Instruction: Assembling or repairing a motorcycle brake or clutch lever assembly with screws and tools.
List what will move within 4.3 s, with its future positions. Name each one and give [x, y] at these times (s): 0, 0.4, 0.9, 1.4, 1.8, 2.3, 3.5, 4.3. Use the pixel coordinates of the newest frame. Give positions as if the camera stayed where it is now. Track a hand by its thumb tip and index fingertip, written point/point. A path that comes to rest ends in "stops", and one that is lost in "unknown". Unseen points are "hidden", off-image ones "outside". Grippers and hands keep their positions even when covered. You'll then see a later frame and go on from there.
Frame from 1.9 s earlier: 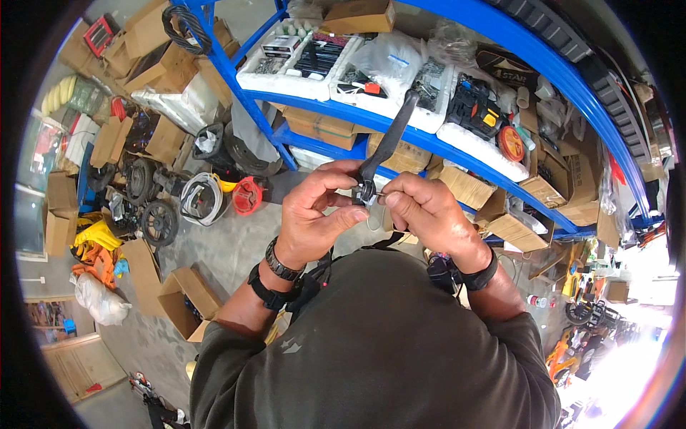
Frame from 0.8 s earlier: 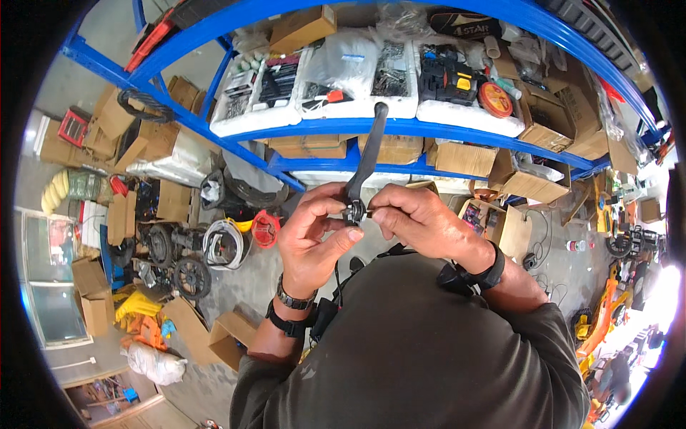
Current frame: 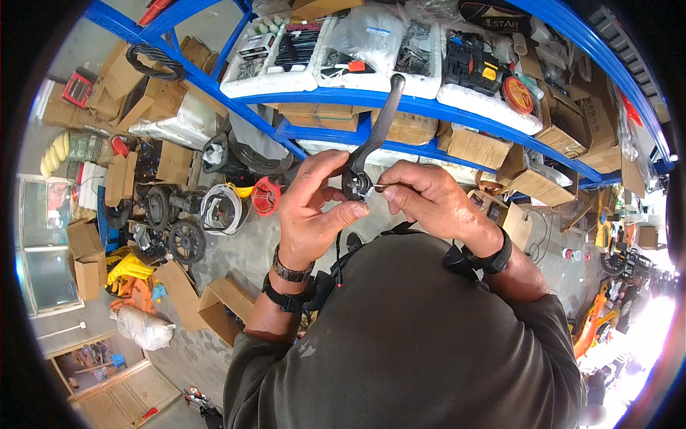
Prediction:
small thin metal key tool: [382, 187] [380, 187] [380, 184] [365, 181] [372, 183] [363, 181] [382, 170] [386, 198]
left hand: [367, 210]/[344, 154] [366, 213]/[349, 151] [363, 207]/[354, 153] [324, 186]/[352, 165] [313, 178]/[349, 166] [320, 181]/[352, 168] [353, 190]/[351, 159] [370, 227]/[363, 179]
right hand: [390, 190]/[385, 191] [388, 190]/[384, 193] [386, 193]/[385, 189] [383, 191]/[371, 178] [383, 192]/[380, 178] [391, 190]/[381, 180] [393, 177]/[384, 165] [398, 194]/[389, 215]

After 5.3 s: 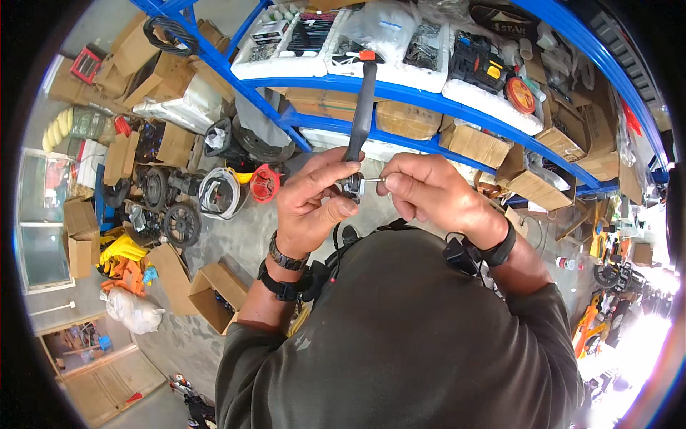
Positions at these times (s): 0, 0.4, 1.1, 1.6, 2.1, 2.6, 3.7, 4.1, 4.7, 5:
black brake lever assembly with wire: [354, 153] [349, 161] [348, 150] [333, 130] [385, 115] [446, 120] [430, 71] stops
small thin metal key tool: [377, 179] [375, 178] [362, 178] [343, 153] [392, 139] [454, 144] [432, 95] stops
left hand: [356, 205]/[355, 164] [334, 198]/[343, 166] [340, 198]/[343, 163] [314, 163]/[328, 143] [369, 143]/[379, 124] [445, 156]/[443, 131] [418, 100]/[429, 78] [420, 95]/[420, 77] stops
right hand: [389, 180]/[390, 185] [381, 183]/[369, 174] [375, 179]/[371, 181] [347, 162]/[344, 151] [399, 151]/[398, 145] [462, 147]/[454, 159] [436, 96]/[430, 107] [439, 96]/[433, 96] [436, 95]/[429, 101] [436, 94]/[431, 95]

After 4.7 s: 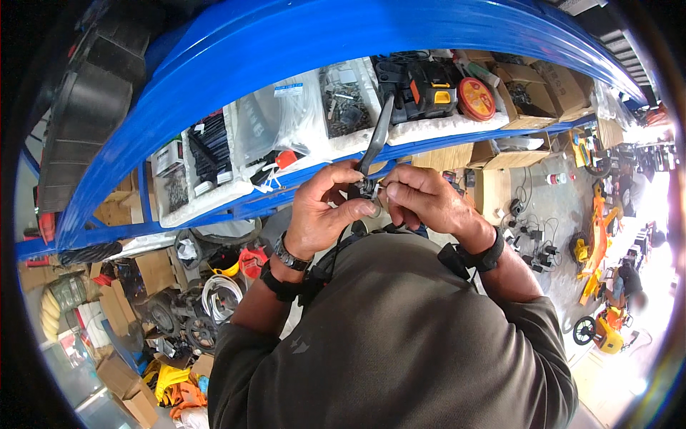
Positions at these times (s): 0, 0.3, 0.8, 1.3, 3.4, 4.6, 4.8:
black brake lever assembly with wire: [366, 163] [368, 160] [374, 163] [350, 139] [280, 232] [289, 197] [284, 198]
left hand: [371, 208]/[362, 176] [372, 203]/[362, 172] [369, 202]/[366, 174] [355, 168]/[348, 150] [282, 258]/[276, 242] [292, 227]/[284, 205] [289, 226]/[279, 200]
right hand: [392, 190]/[385, 196] [391, 187]/[385, 186] [393, 191]/[388, 202] [402, 193]/[397, 198] [326, 117]/[336, 106] [415, 177]/[391, 156] [427, 175]/[396, 165]

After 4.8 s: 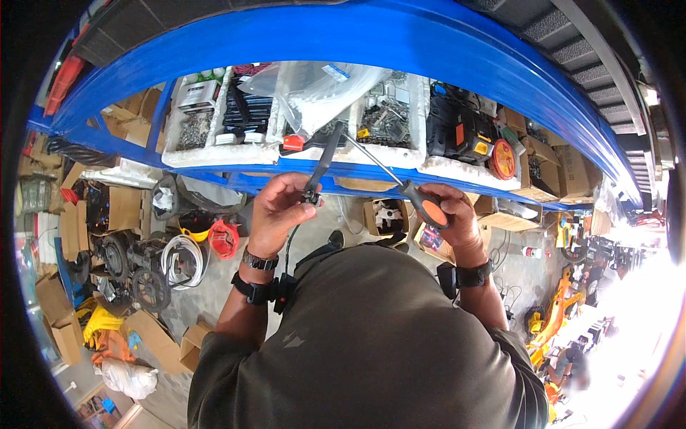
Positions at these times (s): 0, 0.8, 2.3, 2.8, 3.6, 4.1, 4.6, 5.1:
black brake lever assembly with wire: [315, 179] [320, 175] [319, 168] [327, 174] [257, 252] [310, 319] [259, 364] [250, 348]
small thin metal key tool: hidden hidden hidden [393, 177] [381, 118] hidden hidden hidden
screwdriver with black and orange handle: [403, 186] [388, 196] [369, 193] [326, 190] [266, 265] [318, 329] [267, 371] [260, 355]
left hand: [311, 208]/[308, 180] [310, 215]/[312, 180] [300, 186]/[308, 171] [302, 187]/[316, 183] [247, 271]/[259, 259] [303, 338]/[308, 321] [259, 380]/[262, 362] [248, 369]/[251, 351]
right hand: [448, 207]/[422, 189] [436, 221]/[419, 192] [414, 218]/[408, 188] [381, 191]/[375, 164] [380, 126]/[379, 106] [370, 113]/[368, 101] [383, 103]/[387, 79] [443, 151]/[438, 137]

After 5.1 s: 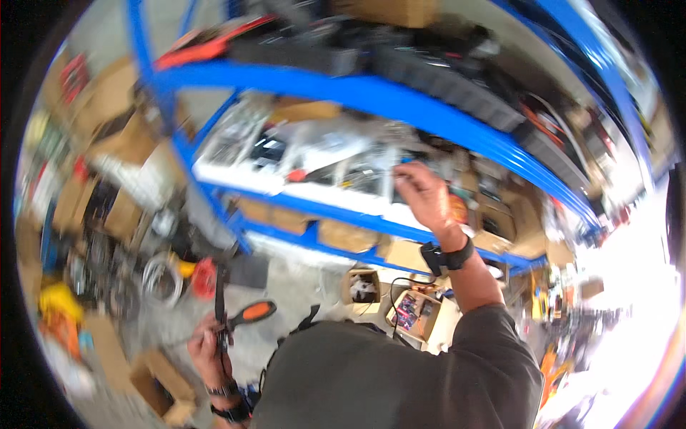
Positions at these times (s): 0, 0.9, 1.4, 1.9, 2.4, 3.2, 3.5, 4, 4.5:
black brake lever assembly with wire: [221, 314] [280, 281] [221, 283] [148, 342] [164, 354] [156, 362] [154, 371] [165, 383] [167, 383]
screwdriver with black and orange handle: [226, 325] [286, 288] [225, 294] [202, 314] [215, 323] [195, 326] [192, 330] [196, 346] [190, 344]
left hand: [210, 331]/[219, 320] [266, 294]/[273, 286] [211, 297]/[222, 291] [145, 360]/[147, 338] [154, 368]/[157, 349] [149, 373]/[146, 361] [147, 393]/[148, 366] [153, 400]/[145, 369] [154, 396]/[146, 369]
right hand: [404, 180]/[401, 172] [557, 111]/[556, 97] [260, 306]/[241, 282] [216, 307]/[217, 316] [222, 307]/[230, 321] [216, 325]/[206, 321] [218, 324]/[199, 318] [217, 329]/[193, 328] [212, 326]/[184, 328]

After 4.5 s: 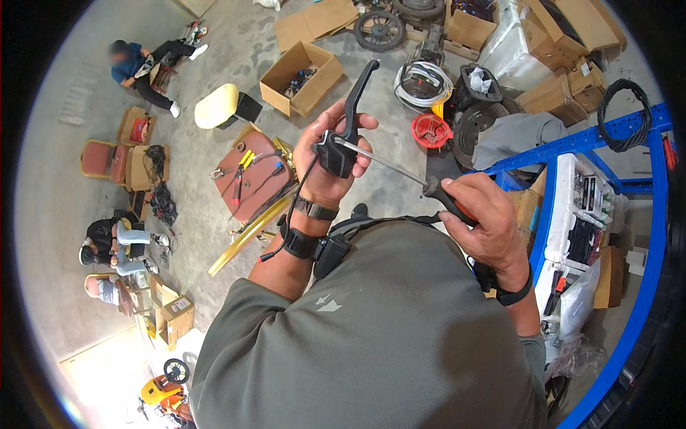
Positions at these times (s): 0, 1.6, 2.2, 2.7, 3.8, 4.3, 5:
black brake lever assembly with wire: [347, 135] [359, 148] [358, 152] [357, 150] [370, 144] [332, 114] [346, 122]
screwdriver with black and orange handle: [421, 183] [435, 188] [437, 204] [433, 201] [442, 215] [447, 206] [443, 202]
left hand: [319, 115]/[356, 100] [340, 126]/[370, 127] [344, 134]/[372, 126] [340, 134]/[369, 131] [364, 138]/[377, 123] [331, 109]/[328, 89] [351, 131]/[338, 89]
right hand: [448, 215]/[449, 184] [469, 214]/[459, 190] [471, 211]/[459, 212] [459, 224]/[456, 203] [467, 231]/[458, 221] [468, 234]/[463, 217] [458, 234]/[457, 212]

